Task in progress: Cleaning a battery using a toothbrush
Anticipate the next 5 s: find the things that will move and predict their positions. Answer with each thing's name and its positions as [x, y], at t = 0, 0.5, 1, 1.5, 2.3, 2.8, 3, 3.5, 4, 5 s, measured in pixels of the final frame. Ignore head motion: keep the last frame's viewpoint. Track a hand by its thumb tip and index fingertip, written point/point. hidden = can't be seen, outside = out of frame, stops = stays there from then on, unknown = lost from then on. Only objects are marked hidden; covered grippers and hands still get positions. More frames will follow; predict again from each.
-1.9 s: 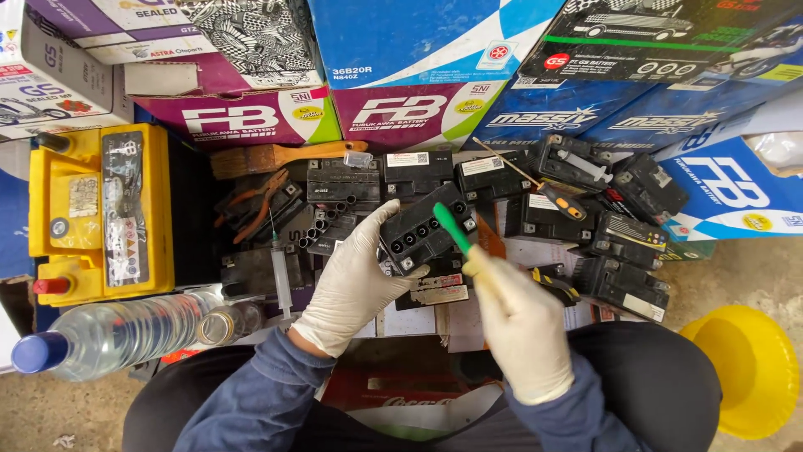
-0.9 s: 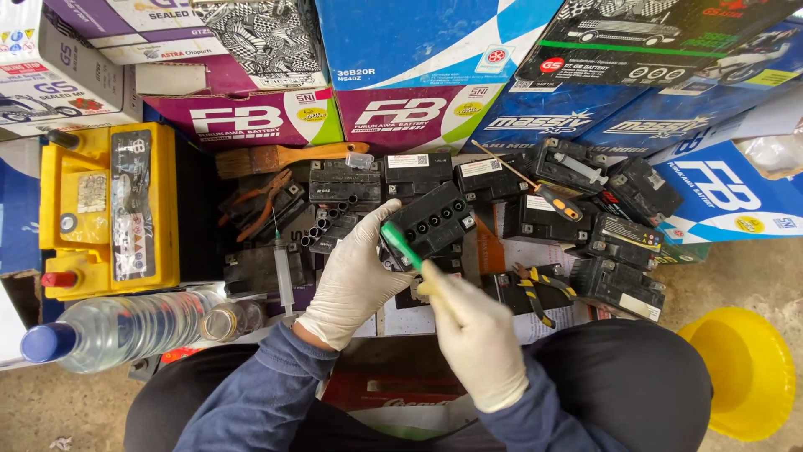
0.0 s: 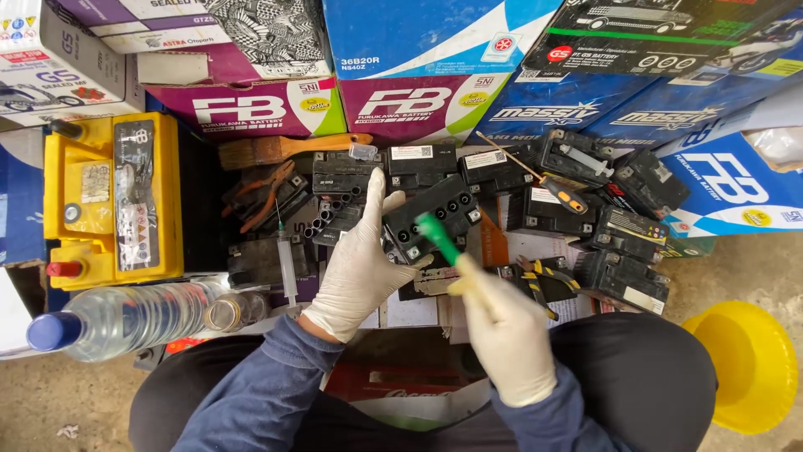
green toothbrush: [452, 254] [497, 246] [480, 252] [506, 229] [480, 244] [418, 272] [463, 245] [427, 242] [444, 232] [437, 264]
left hand: [424, 265]/[374, 169] [426, 266]/[374, 172] [432, 265]/[378, 173] [432, 265]/[385, 176] [430, 259]/[404, 196] [430, 258]/[410, 197] [431, 258]/[406, 194] [430, 263]/[391, 179] [434, 263]/[372, 171] [426, 258]/[407, 195]
right hand: [470, 287]/[462, 258] [507, 280]/[508, 253] [489, 285]/[484, 258] [516, 258]/[513, 226] [496, 276]/[491, 246] [441, 298]/[427, 273] [480, 275]/[471, 246] [450, 272]/[434, 241] [466, 264]/[453, 232] [457, 294]/[447, 264]

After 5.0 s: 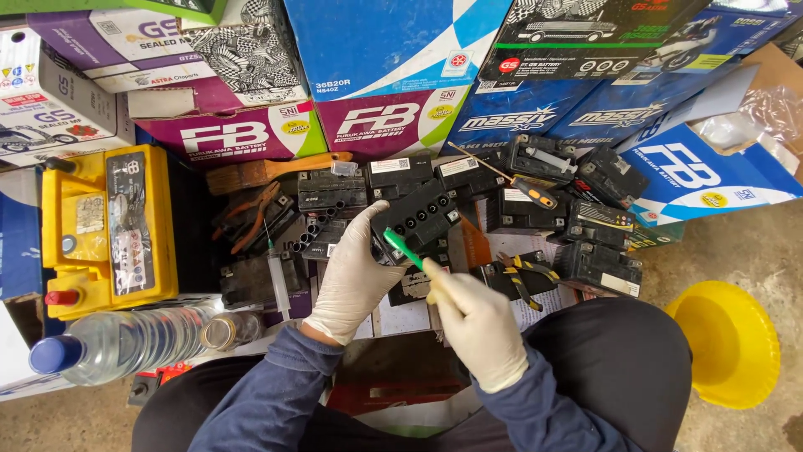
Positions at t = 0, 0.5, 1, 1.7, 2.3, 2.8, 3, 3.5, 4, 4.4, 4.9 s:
green toothbrush: [419, 262] [473, 235] [427, 275] [412, 270] [424, 257] [405, 252] [433, 224] [443, 212] [406, 242] [417, 229] [423, 226]
left hand: [409, 259]/[386, 202] [413, 260]/[385, 203] [410, 253]/[386, 203] [408, 258]/[385, 203] [411, 259]/[383, 203] [413, 260]/[388, 200] [415, 258]/[387, 200] [415, 259]/[387, 202] [417, 257]/[386, 198] [423, 256]/[378, 199] [426, 256]/[381, 198]
right hand: [440, 288]/[428, 261] [492, 264]/[482, 235] [446, 301]/[436, 275] [434, 288]/[422, 269] [440, 285]/[435, 255] [430, 277]/[410, 245] [454, 255]/[441, 220] [467, 243]/[454, 209] [431, 267]/[413, 236] [443, 257]/[426, 227] [444, 255]/[431, 222]

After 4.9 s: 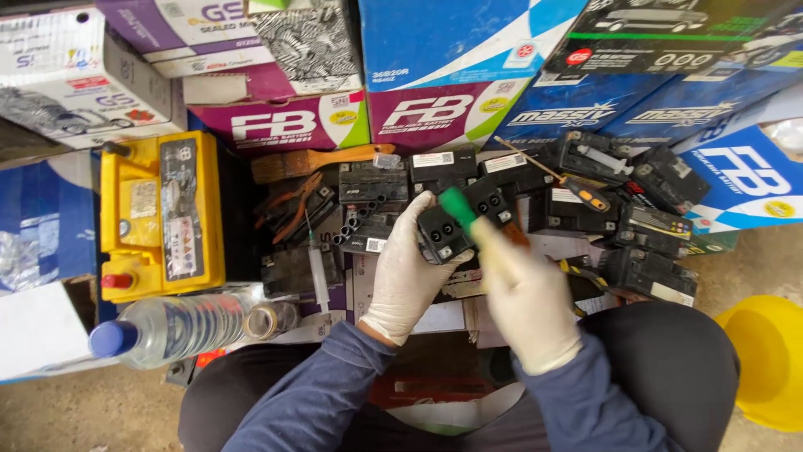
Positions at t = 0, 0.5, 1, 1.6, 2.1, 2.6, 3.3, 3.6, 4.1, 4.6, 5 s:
green toothbrush: [472, 226] [513, 212] [475, 259] [481, 256] [488, 255] [491, 288] [483, 253] [450, 275] [514, 241] [545, 230] [542, 223]
right hand: [493, 257]/[480, 222] [534, 245]/[524, 210] [496, 289]/[481, 258] [497, 286]/[492, 254] [502, 287]/[499, 255] [510, 318]/[499, 288] [500, 283]/[496, 251] [474, 303]/[459, 274] [527, 275]/[519, 243] [555, 263]/[552, 233] [552, 254]/[548, 223]

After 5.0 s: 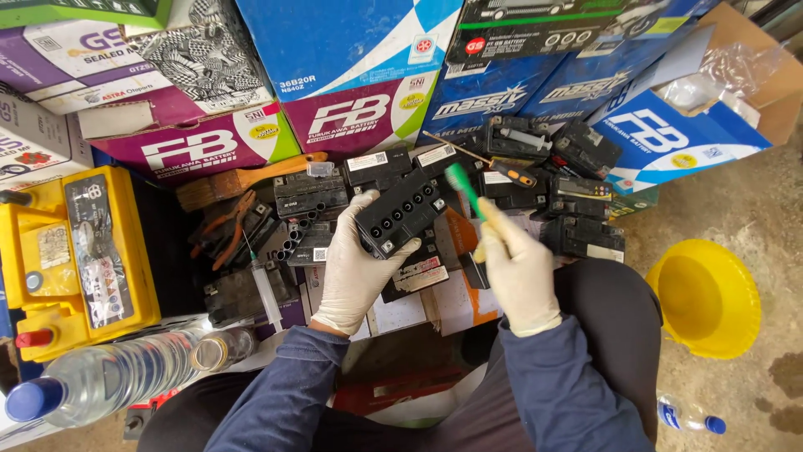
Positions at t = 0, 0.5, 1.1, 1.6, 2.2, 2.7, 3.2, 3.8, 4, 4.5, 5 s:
small black battery with open cells: [400, 212] [360, 230] [343, 242] [350, 233] [338, 205] [341, 210] [341, 203] [340, 213] [363, 215] [407, 219] [406, 218]
green toothbrush: [476, 205] [449, 219] [407, 238] [400, 271] [380, 260] [383, 253] [373, 251] [409, 218] [455, 207] [460, 229] [459, 224]
left hand: [420, 239]/[370, 195] [336, 217]/[333, 210] [273, 220]/[321, 204] [290, 216]/[331, 204] [283, 204]/[349, 191] [283, 207]/[342, 208] [289, 195]/[325, 196] [324, 199]/[311, 198] [372, 226]/[331, 196] [425, 250]/[381, 191] [424, 250]/[395, 178]
right hand: [489, 233]/[481, 204] [466, 241]/[448, 209] [433, 264]/[420, 229] [428, 287]/[408, 261] [407, 270]/[390, 249] [407, 265]/[398, 246] [399, 265]/[377, 245] [429, 245]/[416, 230] [469, 232]/[452, 218] [479, 254]/[466, 229] [478, 251]/[468, 223]

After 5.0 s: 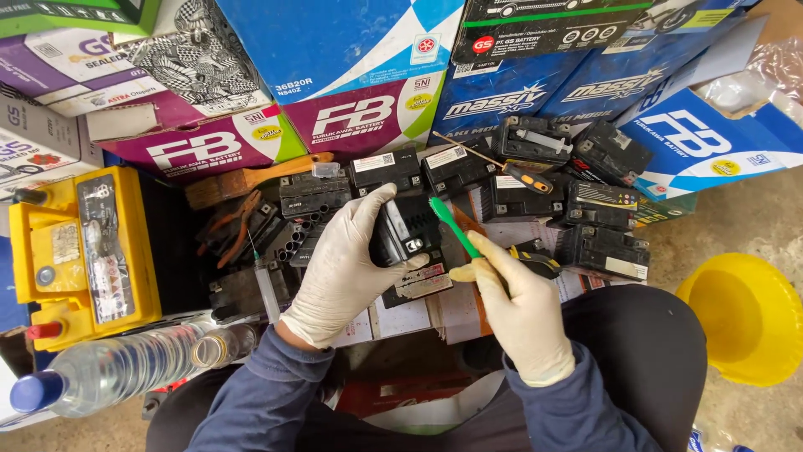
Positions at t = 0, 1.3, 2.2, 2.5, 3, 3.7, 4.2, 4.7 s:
green toothbrush: [460, 236] [441, 215] [442, 237] [428, 212] [423, 209] [429, 239] [431, 223] [431, 195]
left hand: [423, 262]/[393, 187] [442, 255]/[374, 154] [443, 256]/[372, 157] [439, 252]/[374, 157] [438, 252]/[372, 158] [436, 247]/[381, 160] [437, 248]/[381, 161] [450, 260]/[383, 155]
right hand: [479, 265]/[470, 235] [462, 241]/[448, 210] [477, 284]/[449, 238] [449, 253]/[434, 212] [444, 253]/[428, 208] [452, 290]/[433, 242] [449, 265]/[434, 220] [455, 236]/[435, 199]

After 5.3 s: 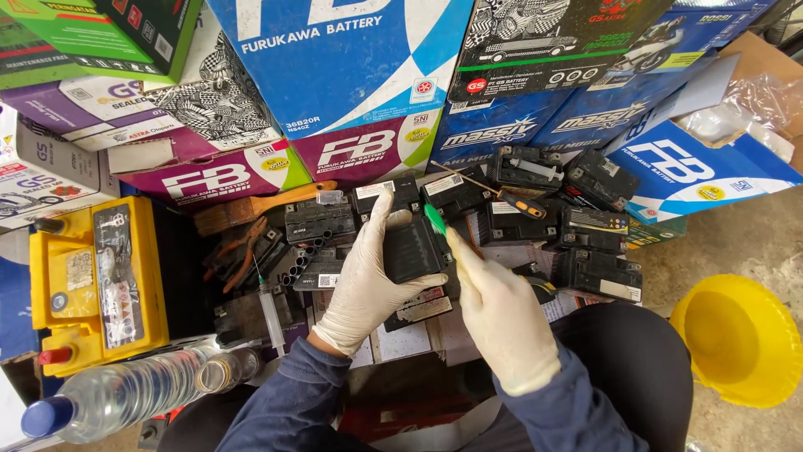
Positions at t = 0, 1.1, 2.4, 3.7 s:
small black battery with open cells: [413, 249] [431, 246] [410, 250] [404, 257]
green toothbrush: [443, 231] [527, 242] [460, 238] [318, 290]
left hand: [443, 278]/[390, 189] [438, 289]/[428, 215] [419, 280]/[393, 224] [325, 279]/[323, 282]
right hand: [464, 274]/[448, 231] [536, 271]/[523, 250] [475, 265]/[471, 239] [366, 346]/[355, 314]

